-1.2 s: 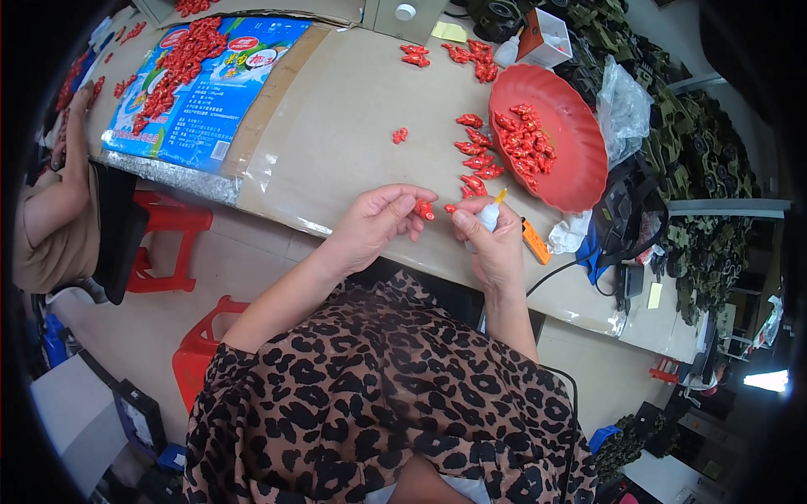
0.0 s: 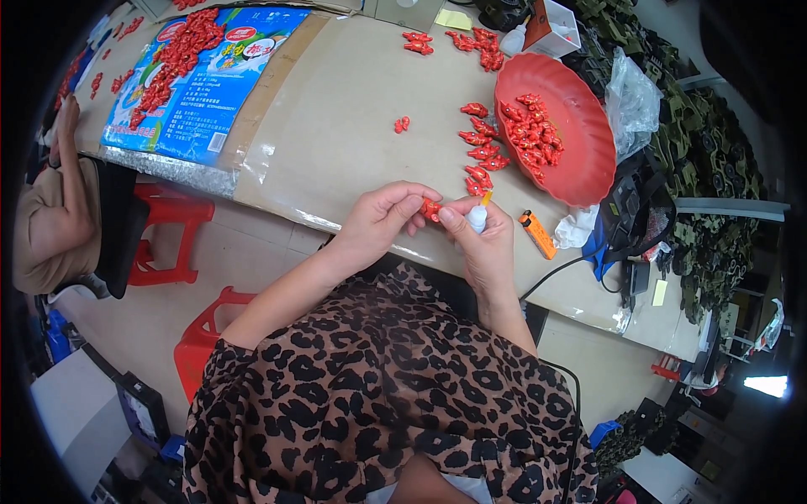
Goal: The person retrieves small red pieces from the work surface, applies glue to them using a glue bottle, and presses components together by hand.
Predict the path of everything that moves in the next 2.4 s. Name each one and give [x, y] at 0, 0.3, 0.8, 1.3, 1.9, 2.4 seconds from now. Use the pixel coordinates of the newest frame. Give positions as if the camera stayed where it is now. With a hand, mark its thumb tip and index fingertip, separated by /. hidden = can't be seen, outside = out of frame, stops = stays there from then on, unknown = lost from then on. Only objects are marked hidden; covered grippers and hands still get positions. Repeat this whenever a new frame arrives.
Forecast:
white glue bottle with yellow nozzle: [477, 218] [481, 220] [471, 230] [467, 236] [465, 239] [460, 245]
left hand: [422, 200]/[440, 201] [424, 203]/[443, 202] [428, 215]/[442, 204] [426, 221]/[440, 211] [426, 221]/[440, 212] [425, 209]/[438, 214]
right hand: [447, 214]/[447, 213] [455, 216]/[452, 214] [441, 220]/[441, 219] [437, 224]/[439, 223] [435, 227]/[438, 224] [432, 231]/[436, 228]

